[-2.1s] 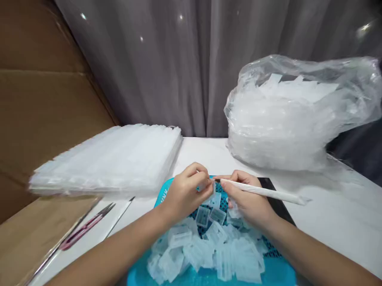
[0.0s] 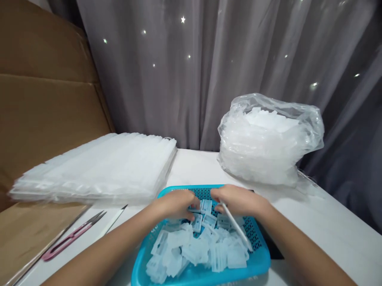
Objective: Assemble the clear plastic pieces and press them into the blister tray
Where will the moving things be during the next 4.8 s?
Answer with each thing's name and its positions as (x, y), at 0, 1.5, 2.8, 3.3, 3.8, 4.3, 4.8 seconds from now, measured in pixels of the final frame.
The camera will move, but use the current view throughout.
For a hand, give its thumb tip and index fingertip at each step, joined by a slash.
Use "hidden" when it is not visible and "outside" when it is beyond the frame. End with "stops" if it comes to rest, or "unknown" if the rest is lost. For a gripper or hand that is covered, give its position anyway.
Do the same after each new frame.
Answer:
white-handled craft knife: (235, 225) (238, 212) (222, 210) (223, 214) stops
clear plastic piece: (195, 208) (206, 185) stops
left hand: (190, 219)/(199, 212) (207, 194)/(209, 197) (212, 192)/(215, 191) (206, 194)/(213, 192) stops
right hand: (219, 207)/(219, 205) (224, 188)/(232, 194) (224, 198)/(219, 193) (223, 196)/(221, 198) (223, 195)/(222, 204) (220, 197)/(220, 204) (224, 199)/(219, 205)

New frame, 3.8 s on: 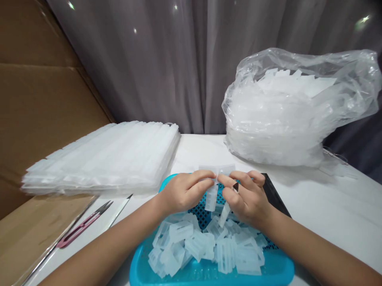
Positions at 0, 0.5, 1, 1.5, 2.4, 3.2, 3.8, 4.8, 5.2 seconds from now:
white-handled craft knife: (227, 208) (226, 211) (227, 212) (224, 216) (256, 206) (270, 203) (267, 208) (266, 180) (264, 180)
clear plastic piece: (226, 170) (226, 170) (222, 171) (213, 178) hidden hidden hidden hidden hidden
clear plastic piece: hidden hidden hidden hidden (202, 185) (199, 173) (202, 175) (200, 183) (201, 182)
clear plastic piece: hidden hidden hidden hidden (233, 189) (216, 186) (222, 182) (214, 205) (212, 204)
left hand: (205, 186)/(214, 183) (205, 186)/(214, 184) (202, 185)/(214, 181) (197, 188)/(206, 190) (197, 180)/(200, 181) (207, 167)/(202, 173) (219, 177)/(206, 162) (211, 188)/(202, 161) (210, 188)/(203, 162)
right hand: (226, 186)/(225, 197) (222, 189)/(223, 197) (228, 192)/(221, 199) (219, 194)/(211, 199) (237, 183)/(236, 183) (226, 173)/(227, 180) (231, 168)/(233, 176) (222, 181)/(227, 189) (220, 180)/(227, 190)

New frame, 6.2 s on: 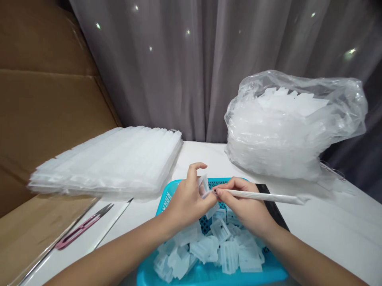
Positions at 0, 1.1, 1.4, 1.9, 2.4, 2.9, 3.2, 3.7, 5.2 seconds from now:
white-handled craft knife: (259, 196) (272, 213) (261, 220) (271, 222) (268, 225) (255, 227) (249, 228) (349, 71) (249, 203)
clear plastic piece: (204, 185) (198, 186) (204, 182) (208, 187) (208, 189) (203, 180) (211, 192) hidden hidden
clear plastic piece: (212, 207) (215, 201) (222, 189) (229, 193) (229, 193) (219, 180) (222, 181) hidden hidden
left hand: (212, 192)/(207, 169) (210, 188)/(197, 171) (215, 186)/(207, 166) (211, 185)/(204, 160) (222, 202)/(207, 162) (216, 187)/(207, 166) (218, 202)/(215, 169) (214, 211)/(216, 214) (214, 196)/(216, 188)
right hand: (217, 190)/(220, 197) (232, 176)/(222, 183) (225, 186)/(233, 191) (239, 186)/(240, 189) (237, 190)/(240, 191) (228, 185)/(246, 190) (226, 187)/(242, 195) (339, 53)/(355, 57) (230, 182)/(240, 182)

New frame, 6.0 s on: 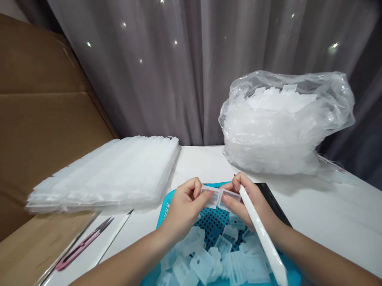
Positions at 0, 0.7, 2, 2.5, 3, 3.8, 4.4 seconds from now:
white-handled craft knife: (260, 229) (256, 236) (251, 235) (269, 194) (256, 194) (259, 196) (264, 212)
clear plastic piece: (210, 196) (211, 197) (211, 205) (207, 207) (207, 205) (208, 203) (209, 207)
clear plastic piece: (229, 200) (230, 204) (231, 206) (224, 223) (221, 218) (221, 216) (223, 222)
left hand: (211, 190)/(193, 200) (217, 194)/(203, 189) (226, 211)/(218, 191) (217, 207)/(211, 191) (214, 206)/(208, 190) (214, 206)/(209, 188) (216, 213)/(212, 192)
right hand: (223, 198)/(238, 194) (224, 203)/(238, 194) (223, 208)/(236, 196) (238, 179)/(231, 182) (223, 198)/(227, 199) (221, 199)/(226, 202) (223, 202)/(221, 205)

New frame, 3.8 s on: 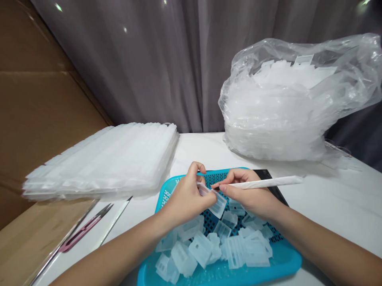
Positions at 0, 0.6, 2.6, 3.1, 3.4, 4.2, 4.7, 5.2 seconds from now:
white-handled craft knife: (260, 184) (264, 200) (296, 191) (243, 211) (244, 212) (262, 223) (290, 222) (278, 224)
clear plastic piece: hidden hidden hidden hidden (203, 190) (207, 183) stops
clear plastic piece: hidden hidden hidden hidden (229, 193) (227, 178) (223, 186) (224, 190)
left hand: (211, 193)/(206, 176) (213, 201)/(208, 180) (203, 218)/(213, 209) (215, 189)/(205, 200) (205, 164)/(208, 181) (215, 181)/(211, 162) (210, 178)/(204, 158) (213, 180)/(205, 165)
right hand: (218, 187)/(223, 190) (221, 190)/(218, 193) (243, 172)/(247, 170) (230, 198)/(230, 191) (224, 196)/(228, 189) (228, 180)/(250, 184) (233, 186)/(249, 186) (225, 180)/(245, 182)

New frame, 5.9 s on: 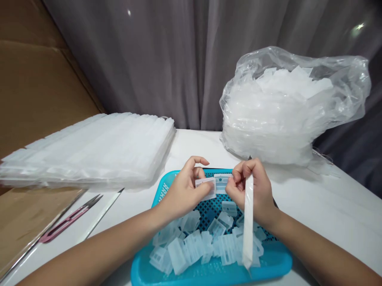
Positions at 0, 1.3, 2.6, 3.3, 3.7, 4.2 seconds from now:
white-handled craft knife: (248, 216) (253, 178) (262, 221) (276, 191) (262, 222) (242, 209)
clear plastic piece: (206, 188) (209, 202) (209, 199) (212, 200) (212, 196) (202, 187)
clear plastic piece: (223, 184) (221, 210) hidden (222, 204) (223, 201) (210, 183)
left hand: (215, 182)/(209, 166) (225, 210)/(218, 170) (217, 204)/(217, 166) (226, 202)/(215, 166) (224, 198)/(215, 163) (216, 180)/(199, 150)
right hand: (231, 181)/(243, 179) (217, 191)/(225, 193) (217, 197)/(219, 203) (223, 180)/(228, 184) (223, 191)/(224, 196) (216, 192)/(216, 191)

